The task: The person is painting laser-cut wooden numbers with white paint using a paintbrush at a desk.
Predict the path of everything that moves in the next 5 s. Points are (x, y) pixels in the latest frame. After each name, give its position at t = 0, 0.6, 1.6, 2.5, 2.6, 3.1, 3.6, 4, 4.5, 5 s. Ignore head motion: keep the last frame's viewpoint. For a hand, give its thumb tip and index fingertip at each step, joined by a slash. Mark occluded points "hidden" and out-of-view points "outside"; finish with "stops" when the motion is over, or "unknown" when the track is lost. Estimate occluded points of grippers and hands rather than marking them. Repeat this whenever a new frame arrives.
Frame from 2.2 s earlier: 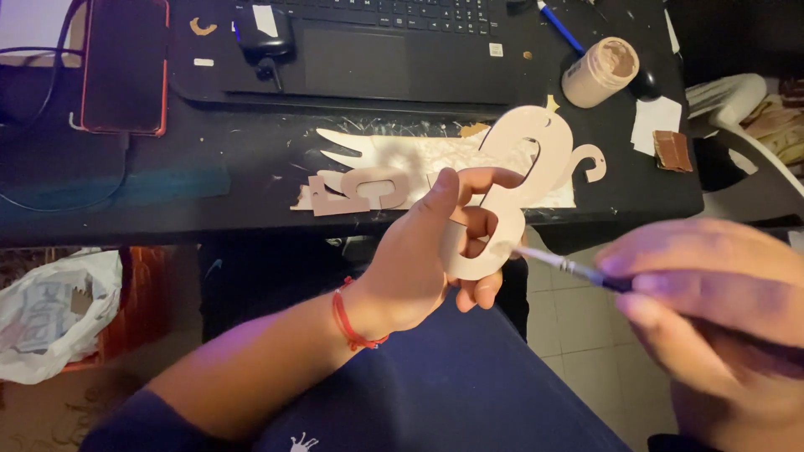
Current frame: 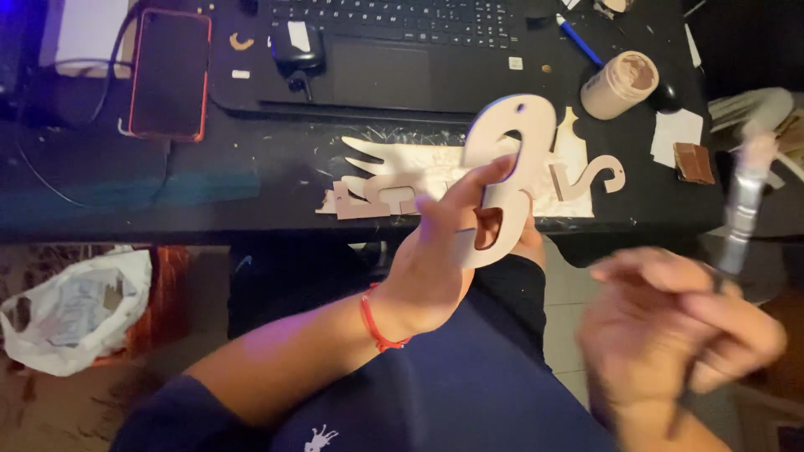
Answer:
wooden number 3: (513, 183) (534, 196) (458, 240) (423, 234) (425, 237) (424, 228) (422, 231) (422, 238) (416, 240) (405, 233)
black-handled paintbrush: (725, 276) (645, 254) (762, 233) (620, 340) (627, 333) (621, 332) (670, 327) (598, 290) (639, 328) (605, 340)
left hand: (421, 204)/(518, 165) (505, 233)/(532, 190) (450, 259)/(452, 195) (414, 238)/(433, 182) (420, 240)/(434, 187) (404, 242)/(429, 170) (402, 243)/(434, 186) (402, 249)/(445, 200) (395, 252)/(439, 202) (384, 248)/(427, 196)
right hand: (730, 339)/(712, 298) (571, 243)/(636, 244) (736, 344)/(775, 245) (609, 348)/(581, 315) (624, 344)/(592, 314) (594, 313)/(584, 308) (700, 357)/(684, 353) (615, 319)/(601, 309) (660, 361)/(653, 350) (625, 369)/(607, 350)

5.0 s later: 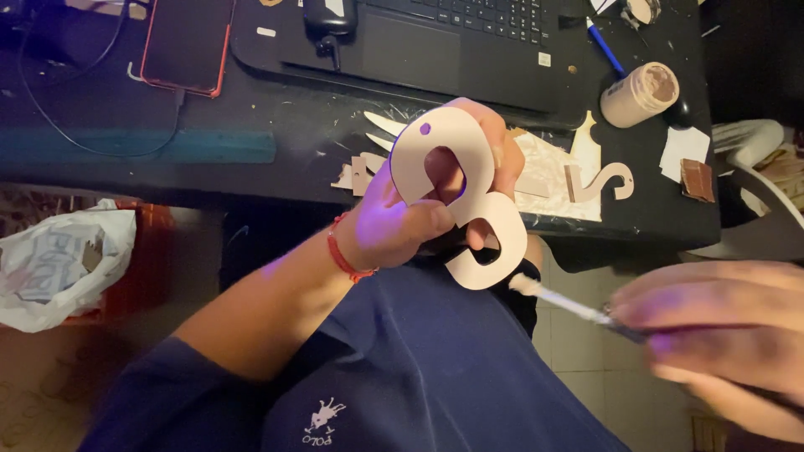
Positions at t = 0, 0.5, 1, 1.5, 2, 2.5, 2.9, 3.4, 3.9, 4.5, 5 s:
wooden number 3: (477, 202) (476, 204) (485, 203) (493, 201) (488, 213) (508, 220) (501, 217) (492, 212) (492, 211) (494, 230) (495, 241)
black-handled paintbrush: (641, 334) (642, 350) (647, 352) (669, 318) (663, 348) (599, 348) (586, 343) (589, 344) (563, 330) (692, 367) (607, 340)
left hand: (461, 213)/(499, 167) (465, 209)/(494, 167) (479, 214)/(487, 167) (485, 215)/(496, 167) (488, 229)/(479, 207) (513, 245)/(474, 204) (494, 251)/(463, 199) (488, 246)/(454, 198) (505, 246)/(456, 198) (483, 278)/(454, 219) (483, 289)/(458, 229)
right hand: (658, 364)/(644, 343) (648, 368)/(641, 346) (635, 360)/(625, 343) (677, 342)/(660, 318) (650, 359)/(657, 339) (588, 350)/(613, 352) (569, 339)/(592, 350) (580, 345)/(600, 361) (545, 349)/(550, 353) (677, 349)/(703, 389) (602, 367)/(641, 383)

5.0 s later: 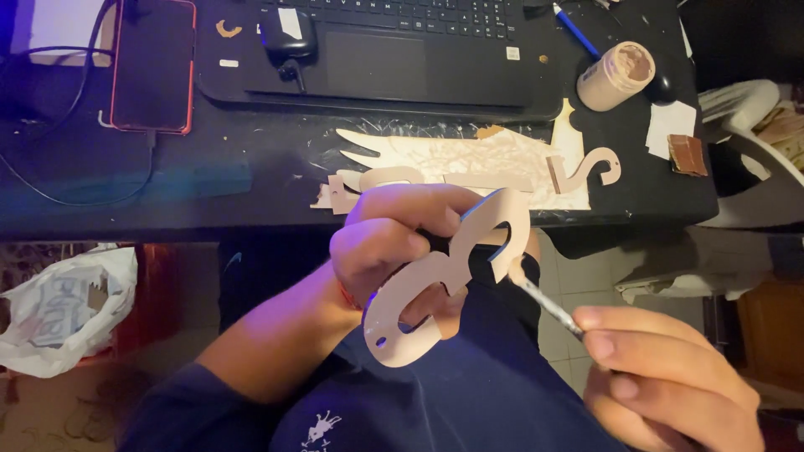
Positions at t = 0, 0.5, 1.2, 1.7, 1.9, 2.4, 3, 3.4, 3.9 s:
wooden number 3: (455, 261) (455, 260) (453, 266) (439, 251) (431, 241) (439, 247) (449, 261) stops
black-handled paintbrush: (590, 342) (639, 341) (622, 307) (617, 303) (647, 337) (624, 366) (664, 316) (662, 321) hidden
left hand: (445, 313)/(418, 251) (452, 298)/(419, 250) (439, 300)/(417, 254) (421, 282)/(411, 234) (432, 267)/(412, 236) (423, 285)/(419, 225) (427, 297)/(428, 244) (439, 298)/(430, 247) (444, 297)/(438, 253)
right hand: (589, 369)/(626, 384) (644, 373)/(680, 369) (617, 340)/(649, 343) (654, 331)/(647, 344) (714, 374)/(668, 346) (679, 407)/(634, 364) (730, 351)/(682, 316) (733, 382)/(674, 334) unknown

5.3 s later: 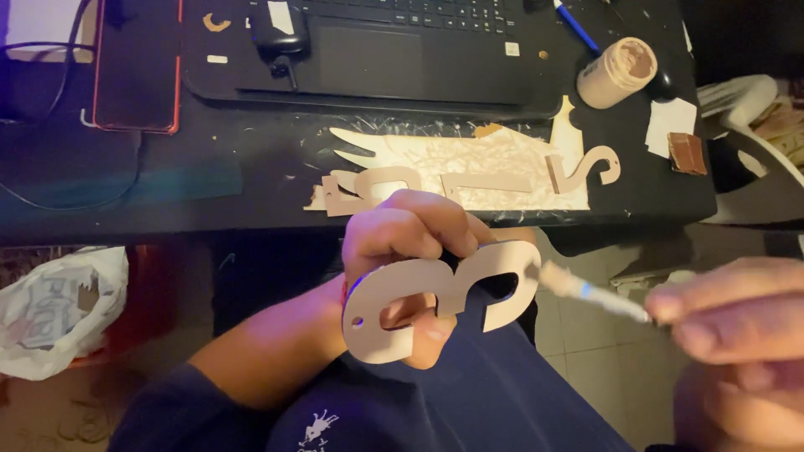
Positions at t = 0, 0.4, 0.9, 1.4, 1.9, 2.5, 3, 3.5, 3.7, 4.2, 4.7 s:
wooden number 3: (454, 285) (467, 290) (482, 298) (483, 294) (478, 288) (480, 279) (496, 175) (551, 212) (591, 217) (680, 230) (656, 228)
black-handled paintbrush: (660, 321) (616, 349) (621, 365) (634, 351) (621, 330) (607, 365) (687, 320) (749, 285) (745, 342) (741, 274) (718, 274)
left hand: (444, 320)/(433, 258) (455, 323)/(434, 270) (482, 330)/(445, 283) (487, 308)/(446, 284) (469, 323)/(439, 272) (468, 324)/(437, 260) (479, 179)/(493, 174) (517, 230)/(541, 195) (577, 232)/(578, 192) (629, 244)/(654, 194) (629, 252)/(644, 184)
right hand: (720, 377)/(693, 358) (627, 368)/(664, 383) (663, 429)/(679, 407) (667, 430)/(678, 409) (639, 353)/(655, 370) (635, 410)/(669, 410) unknown

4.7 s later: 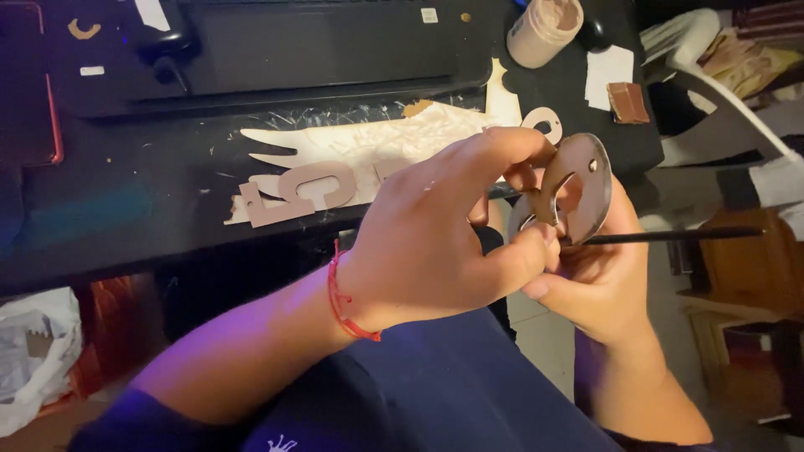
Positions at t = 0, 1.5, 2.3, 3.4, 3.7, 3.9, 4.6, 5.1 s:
wooden number 3: (565, 198) (488, 102) (412, 124) (294, 140) stops
black-handled paintbrush: (634, 237) (519, 94) (426, 123) (454, 224) (464, 261) (525, 286) hidden hidden
wooden number 5: (301, 193) (301, 193) (301, 193) (307, 204) (362, 233) (402, 241) (276, 222) (270, 204)
left hand: (535, 231)/(540, 155) (323, 225)/(323, 203) (271, 251)/(268, 232) (264, 243)/(218, 195) (259, 278)/(221, 213) (308, 279)/(267, 219) (241, 265)/(186, 201) (237, 236)/(207, 191)
right hand: (528, 281)/(552, 173) (532, 134)/(510, 27) (443, 148)/(405, 63) (377, 200)/(336, 109) (412, 259)/(409, 179) (432, 280)/(460, 200) (589, 184)/(617, 138) (580, 164)/(582, 113)

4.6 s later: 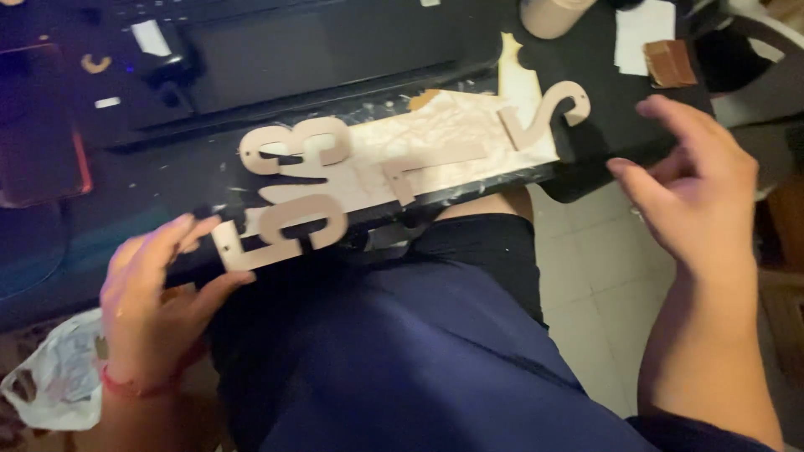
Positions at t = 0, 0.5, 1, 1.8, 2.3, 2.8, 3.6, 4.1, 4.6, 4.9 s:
black-handled paintbrush: hidden hidden (562, 100) (584, 326) (732, 265) outside outside outside outside (785, 134)
wooden number 5: (281, 231) (278, 211) stops
wooden number 2: (544, 116) (544, 116) (542, 114) (501, 237) (389, 196) (425, 208) (485, 254) (534, 260) (606, 278) (586, 268)
left hand: (250, 276)/(189, 219) (248, 246)/(214, 205) (253, 269)/(210, 237) (395, 291)/(532, 276) (305, 304)/(500, 258) (345, 323)/(506, 282) (381, 357)/(531, 320) (417, 362)/(495, 371) (491, 355)/(557, 338) (505, 368)/(555, 333)
right hand: (616, 163)/(645, 108) (607, 140)/(606, 81) (598, 128)/(564, 41) (614, 165)/(512, 258) unknown

